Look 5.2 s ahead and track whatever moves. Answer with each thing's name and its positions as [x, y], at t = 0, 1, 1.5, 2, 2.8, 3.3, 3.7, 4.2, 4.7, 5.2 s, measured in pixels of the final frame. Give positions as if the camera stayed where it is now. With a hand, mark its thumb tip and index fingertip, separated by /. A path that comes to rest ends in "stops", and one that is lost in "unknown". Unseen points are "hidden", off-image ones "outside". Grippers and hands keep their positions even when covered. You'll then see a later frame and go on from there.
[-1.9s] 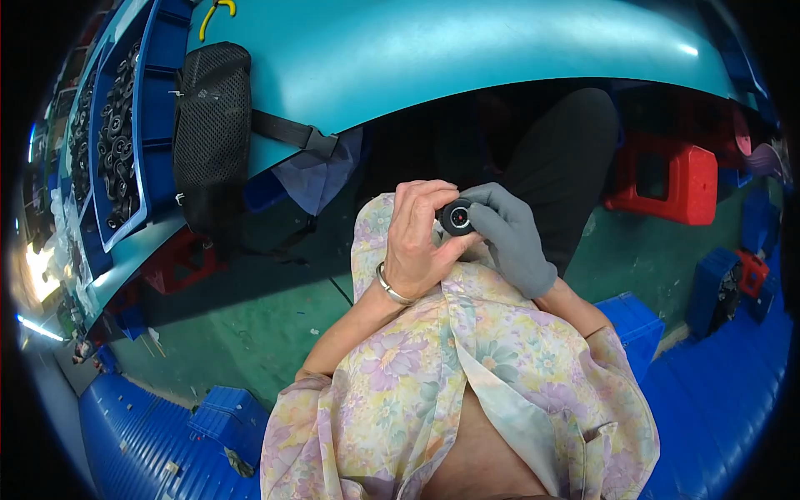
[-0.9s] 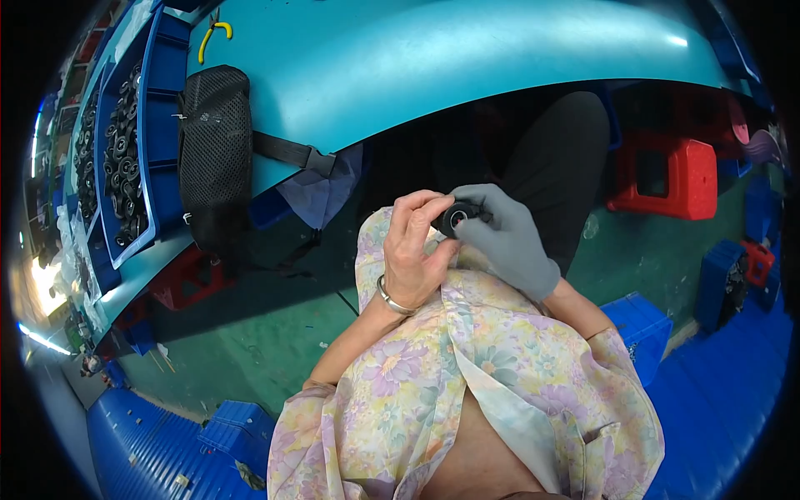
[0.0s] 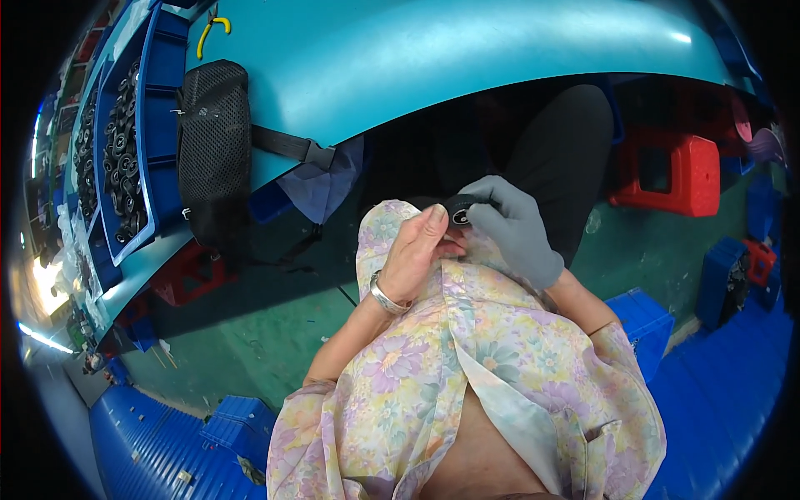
black toy wheel with chrome hub: [460, 212] [462, 227] [458, 221] [462, 235] hidden hidden hidden hidden hidden hidden
left hand: [442, 211]/[462, 215] [450, 219]/[456, 226] [436, 213]/[459, 198] [437, 235]/[470, 226] [100, 132]/[92, 138] [414, 129]/[407, 92] [434, 91]/[420, 59] [434, 102]/[421, 69] [432, 96]/[420, 66] [429, 90]/[419, 60]
right hand: [472, 214]/[463, 202] [467, 218]/[463, 224] [458, 242]/[463, 218] [452, 261]/[457, 216] [483, 191]/[478, 166] [489, 174]/[485, 152] outside outside outside outside

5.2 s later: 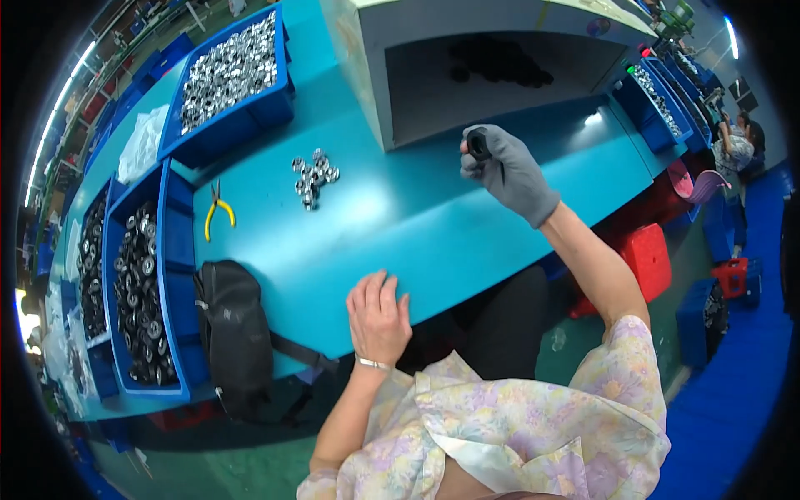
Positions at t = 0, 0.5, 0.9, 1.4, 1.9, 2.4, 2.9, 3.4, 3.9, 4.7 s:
black rubber toy tire: [479, 144] [434, 333] [423, 359] [431, 374] [431, 372] [426, 375] [408, 375] [427, 397] [406, 389] [351, 383]
left hand: [402, 300]/[393, 279] [448, 350]/[427, 313] [417, 369]/[412, 352] [449, 388]/[423, 364] [445, 386]/[420, 362] [438, 389]/[417, 363] [422, 398]/[409, 362] [406, 407]/[436, 380] [389, 401]/[416, 373] [347, 399]/[354, 366]
right hand: [496, 128]/[470, 136] [457, 299]/[415, 326] [424, 375]/[421, 344] [446, 365]/[416, 375] [451, 347]/[414, 370] [446, 345]/[411, 376] [430, 382]/[425, 351] [420, 413]/[413, 384] [421, 398]/[406, 363] [329, 207]/[324, 196]

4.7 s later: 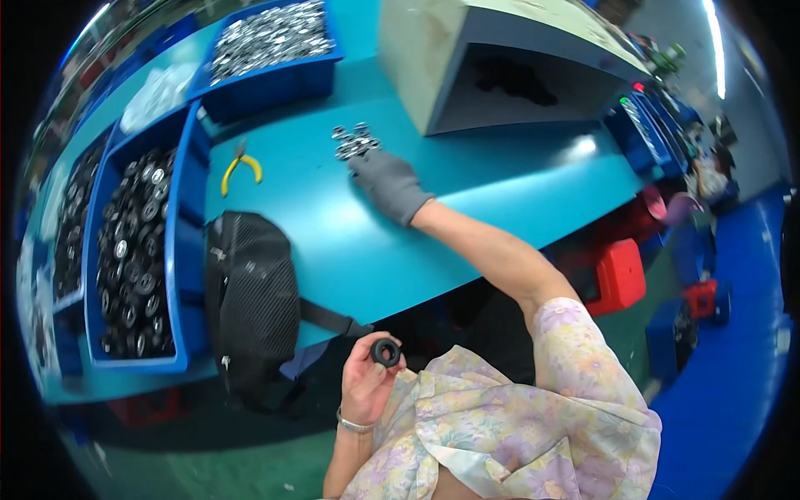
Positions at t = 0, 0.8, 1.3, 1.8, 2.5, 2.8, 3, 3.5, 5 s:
black rubber toy tire: [385, 352] [437, 345] [494, 316] [508, 325] [507, 334] [502, 335] [502, 333] [490, 334] [462, 338]
chrome wheel hub: hidden [490, 216] [522, 269] [524, 317] [516, 335] [509, 334] [508, 336] [492, 341] [461, 344]
left hand: [383, 369]/[386, 336] [435, 359]/[432, 325] [494, 328]/[487, 292] [510, 337]/[501, 303] [513, 348]/[504, 314] [508, 349]/[501, 315] [501, 347]/[500, 313] [492, 349]/[488, 318] [454, 339]/[454, 330]
right hand: [362, 180]/[359, 169] [497, 210]/[483, 205] [533, 268]/[516, 254] [523, 329]/[528, 308] [516, 348]/[523, 328] [513, 344]/[517, 327] [510, 342]/[512, 312] [490, 352]/[495, 326] [466, 339]/[464, 330]

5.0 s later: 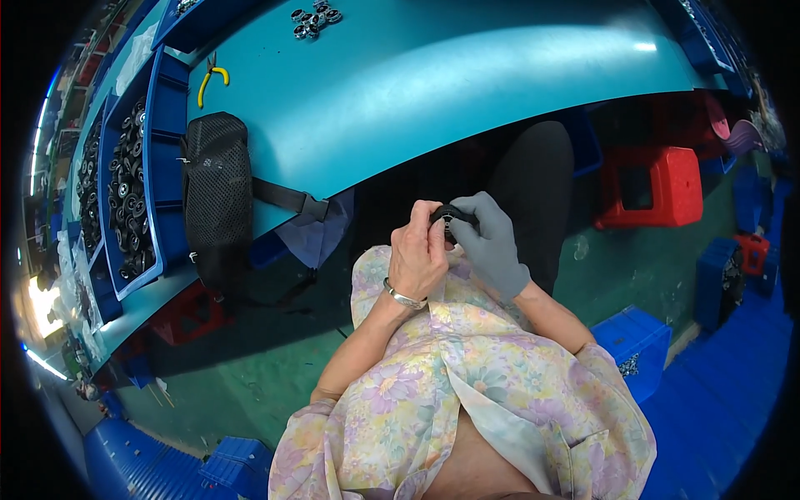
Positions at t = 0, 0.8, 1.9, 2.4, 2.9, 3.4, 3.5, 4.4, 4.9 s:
black rubber toy tire: [451, 220] [459, 236] [450, 238] [452, 239] [447, 239] [451, 243] [452, 247] [445, 244] [457, 254]
chrome wheel hub: [450, 227] [459, 237] [449, 242] [452, 240] [447, 243] [451, 243] [452, 248] [442, 244] [457, 254]
left hand: [440, 221]/[441, 210] [450, 231]/[453, 236] [444, 238]/[444, 233] [446, 240]/[448, 235] [439, 243]/[437, 232] [442, 245]/[443, 238] [445, 247]/[446, 242] [456, 267]/[435, 224] [469, 278]/[454, 236]
right hand: [457, 222]/[455, 211] [460, 254]/[454, 216] [462, 244]/[458, 222] [457, 258]/[452, 221] [459, 244]/[455, 221] [456, 260]/[451, 219] [454, 267]/[448, 227] [472, 246]/[448, 220] [476, 229]/[443, 249]

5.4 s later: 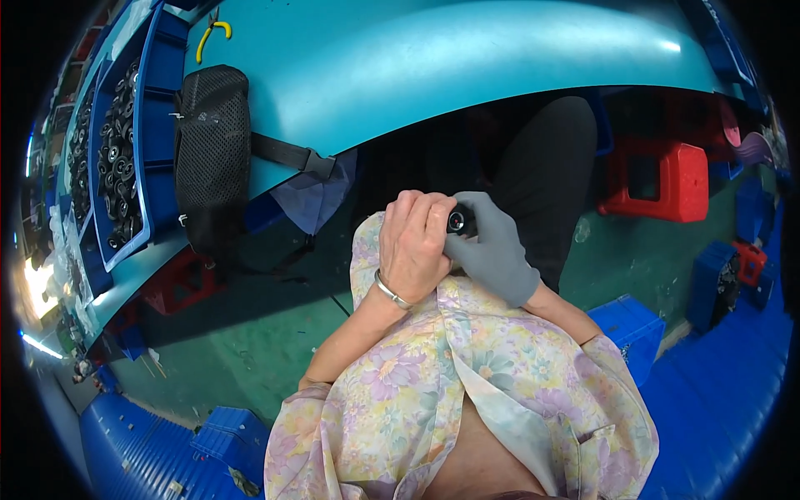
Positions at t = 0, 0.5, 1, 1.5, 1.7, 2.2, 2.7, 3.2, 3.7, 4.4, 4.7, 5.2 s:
black rubber toy tire: [459, 221] [458, 227] [456, 231] [458, 233] [456, 230] [464, 236] [468, 244] [467, 228] [459, 234] [461, 229] [443, 227] [225, 209]
chrome wheel hub: [456, 221] [457, 227] [457, 231] [460, 233] [461, 234] [464, 236] [468, 244] [465, 240] [462, 236] [463, 231] [444, 228] hidden
left hand: [445, 236]/[453, 205] [434, 242]/[448, 212] [467, 258]/[458, 209] [477, 259]/[470, 215] [475, 255]/[464, 211] [471, 267]/[468, 218] [479, 269]/[475, 226] [458, 243]/[454, 199] [439, 228]/[474, 216] [437, 221]/[470, 211] [421, 224]/[451, 202] [232, 224]/[220, 185]
right hand: [447, 232]/[456, 208] [446, 237]/[449, 210] [474, 223]/[447, 221] [453, 243]/[448, 238] [454, 237]/[446, 229] [492, 223]/[451, 220] [492, 231]/[447, 226] [461, 255]/[462, 201] [449, 263]/[456, 204] [452, 253]/[458, 207] [454, 252]/[459, 190] [466, 202]/[452, 188]

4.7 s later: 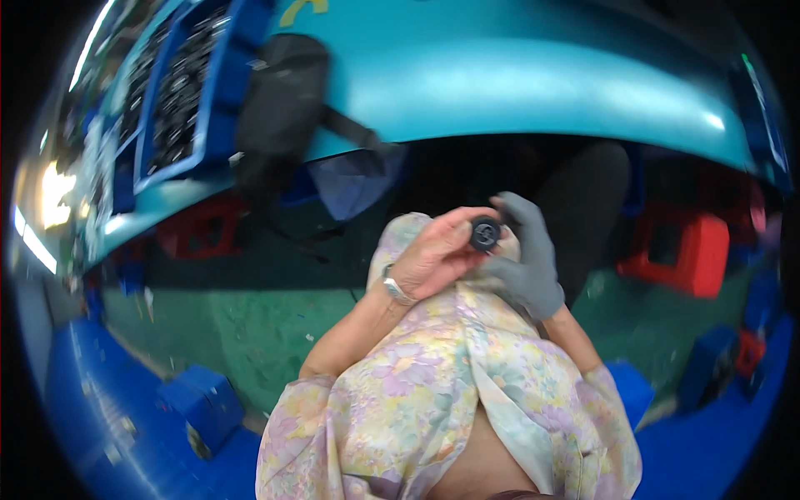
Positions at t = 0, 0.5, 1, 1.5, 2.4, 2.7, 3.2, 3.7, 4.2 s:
black rubber toy tire: [485, 232] [297, 152] hidden hidden hidden hidden hidden hidden hidden
black rubber toy tire: hidden hidden hidden hidden hidden hidden [593, 4] [563, 148] [516, 189]
left hand: [468, 223]/[496, 214] [300, 167]/[299, 131] [198, 36]/[196, 18] outside [503, 171]/[517, 150] [481, 136]/[491, 117] [481, 132]/[486, 110] [559, 183]/[544, 115] [522, 209]/[523, 168]
right hand: [487, 261]/[506, 205] [505, 223]/[496, 208] [496, 229]/[490, 215] [484, 234]/[483, 223] outside outside [602, 1]/outside [580, 143]/[547, 133] [538, 189]/[518, 171]

